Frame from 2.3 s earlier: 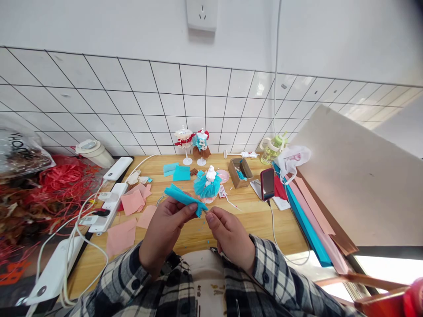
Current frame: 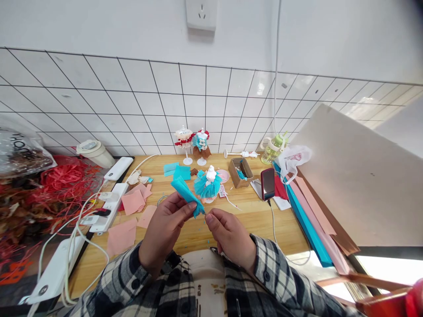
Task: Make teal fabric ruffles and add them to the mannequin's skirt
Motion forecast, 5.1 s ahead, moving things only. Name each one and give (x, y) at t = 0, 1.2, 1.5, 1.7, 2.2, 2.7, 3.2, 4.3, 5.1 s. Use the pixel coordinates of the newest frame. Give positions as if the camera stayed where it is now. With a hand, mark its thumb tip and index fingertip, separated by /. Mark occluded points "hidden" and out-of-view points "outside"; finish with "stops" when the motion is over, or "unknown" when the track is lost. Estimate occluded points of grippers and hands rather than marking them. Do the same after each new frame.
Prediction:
left hand: (197, 203)/(197, 196) (196, 205)/(196, 198) (195, 203)/(194, 196) (194, 202)/(193, 196) (197, 206)/(194, 201) (197, 205)/(196, 201) (196, 206)/(194, 200) (197, 206)/(197, 197) (199, 207)/(194, 204)

